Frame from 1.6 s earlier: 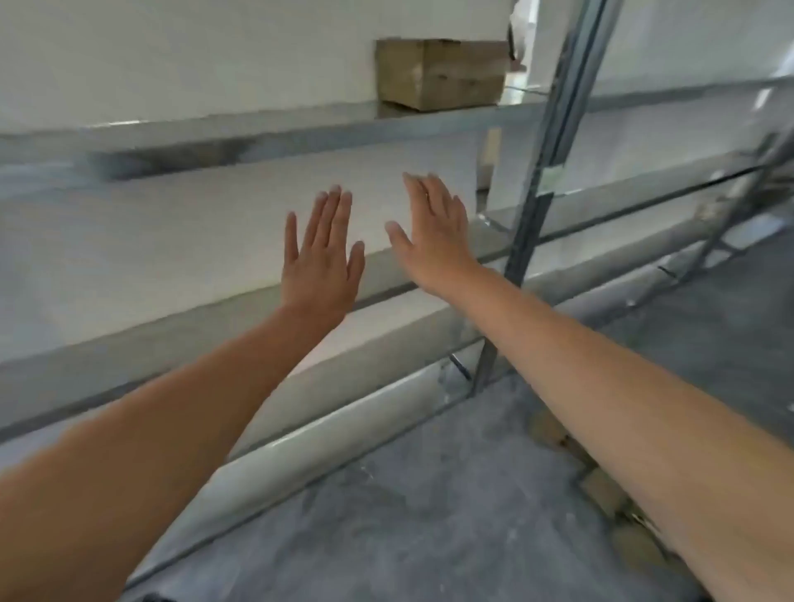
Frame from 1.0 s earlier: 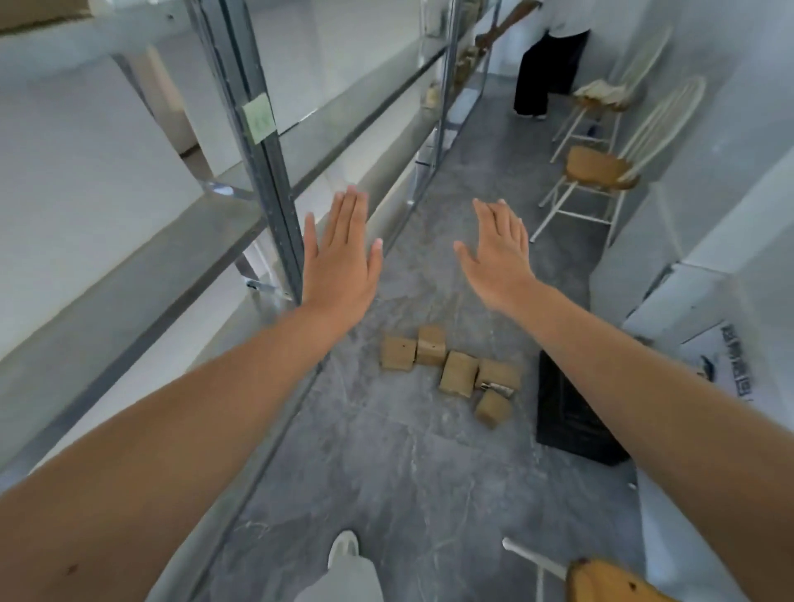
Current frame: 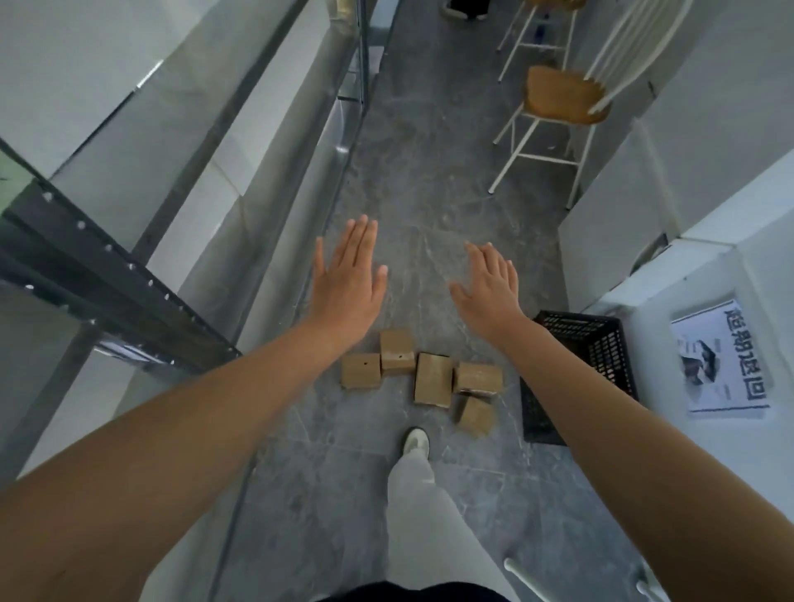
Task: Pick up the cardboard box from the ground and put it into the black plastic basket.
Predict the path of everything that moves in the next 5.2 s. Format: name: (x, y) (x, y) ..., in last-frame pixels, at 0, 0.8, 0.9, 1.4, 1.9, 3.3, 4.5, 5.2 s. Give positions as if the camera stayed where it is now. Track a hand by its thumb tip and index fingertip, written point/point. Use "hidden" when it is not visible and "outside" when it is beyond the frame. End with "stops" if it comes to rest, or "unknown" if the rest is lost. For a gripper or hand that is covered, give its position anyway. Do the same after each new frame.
cardboard box with label marked 786: (361, 371) (361, 371) (361, 371) (362, 365) (355, 274) hidden hidden outside
left hand: (380, 262)/(367, 218) (339, 346)/(331, 341) (336, 357)/(330, 357) (345, 362)/(349, 363) (324, 267)/(326, 257) unknown
right hand: (455, 278)/(471, 241) (383, 357)/(387, 348) (381, 366)/(386, 360) (369, 359)/(374, 361) (379, 267)/(380, 262) unknown

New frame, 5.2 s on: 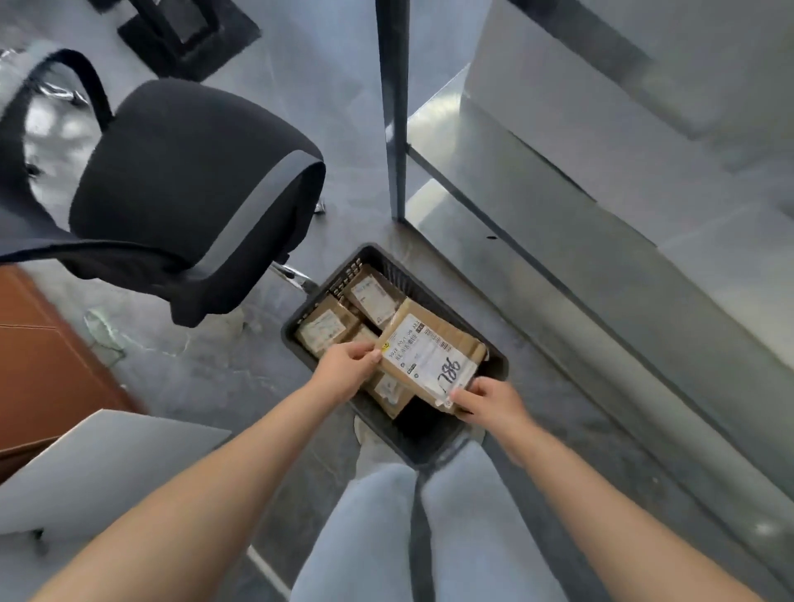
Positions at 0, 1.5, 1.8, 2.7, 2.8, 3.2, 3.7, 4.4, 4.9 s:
cardboard box with label marked 786: (429, 355) (451, 323) hidden hidden hidden hidden hidden hidden hidden
left hand: (381, 354)/(388, 348) (437, 251)/(420, 220) unknown
right hand: (450, 393)/(456, 399) (431, 196)/(438, 182) unknown

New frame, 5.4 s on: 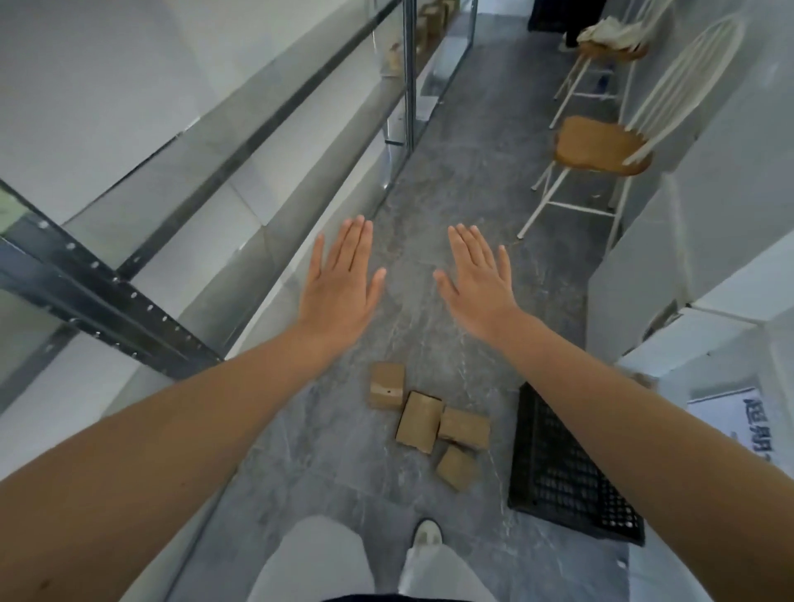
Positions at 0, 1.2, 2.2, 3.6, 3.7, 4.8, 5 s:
cardboard box with blue-and-white label marked 1603: (387, 385) (387, 385) (381, 382) (389, 98) (384, 86) hidden hidden
left hand: (379, 265)/(364, 220) (355, 325)/(349, 324) (370, 372)/(376, 365) (305, 60)/(321, 87) (300, 40)/(306, 81) unknown
right hand: (442, 266)/(455, 227) (407, 372)/(418, 369) (394, 405)/(388, 398) (446, 89)/(428, 105) (450, 59)/(429, 76) unknown

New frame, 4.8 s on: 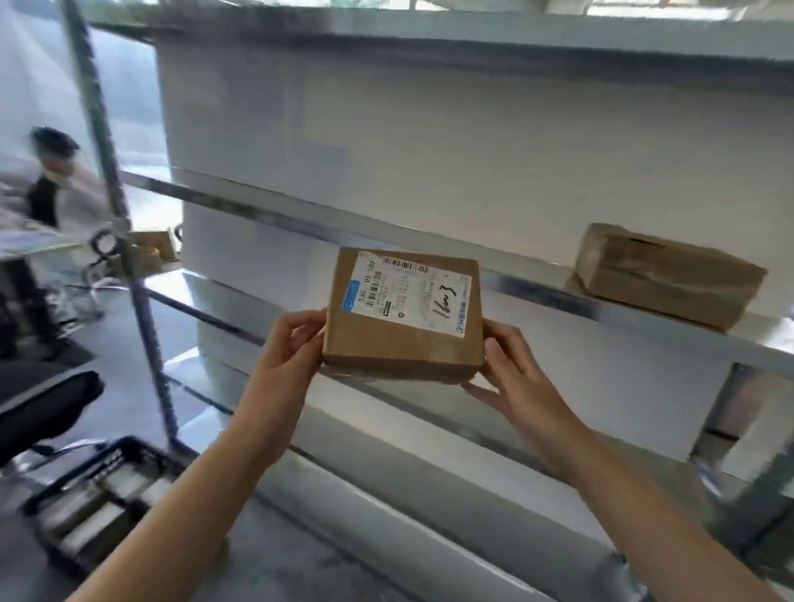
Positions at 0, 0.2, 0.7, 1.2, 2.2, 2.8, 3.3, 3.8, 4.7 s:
cardboard box with blue-and-white label marked 1603: (404, 313) (251, 315) (106, 317) (116, 315) (78, 404) (122, 491) (143, 535) (143, 549) (139, 544)
left hand: (325, 339)/(333, 324) (164, 350)/(169, 339) (15, 354)/(19, 350) (61, 345)/(57, 341) (32, 430)/(34, 425) (93, 520)/(86, 519) (118, 563)/(109, 562) (122, 578)/(115, 585) (139, 559)/(132, 574)
right hand: (491, 338)/(472, 320) (331, 325)/(317, 315) (196, 299)/(175, 303) (175, 294)/(165, 306) (123, 390)/(118, 384) (149, 473)/(142, 467) (169, 517)/(165, 513) (169, 532)/(165, 525) (168, 524)/(175, 519)

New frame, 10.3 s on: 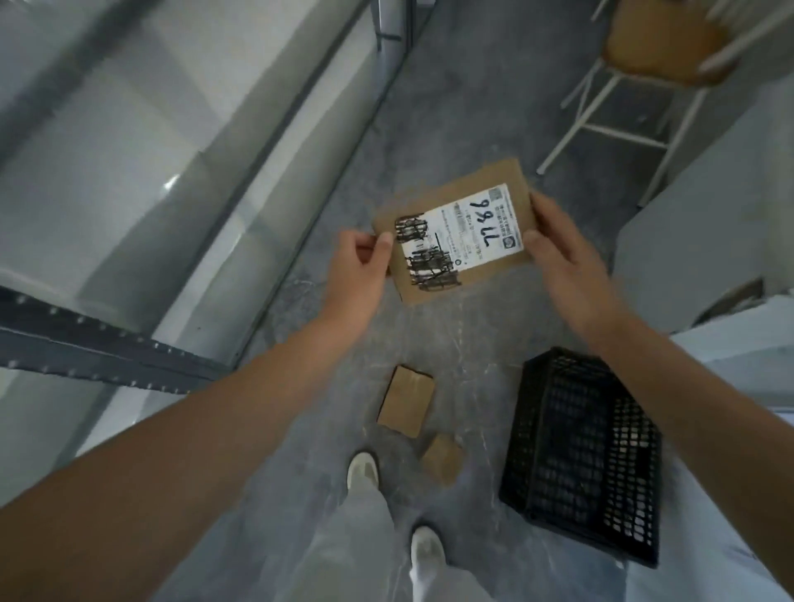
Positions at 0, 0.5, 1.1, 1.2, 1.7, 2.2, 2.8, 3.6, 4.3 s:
cardboard box with scribbled label marked 7786: (457, 232) outside hidden hidden hidden hidden hidden outside outside
left hand: (383, 234)/(379, 245) outside unknown

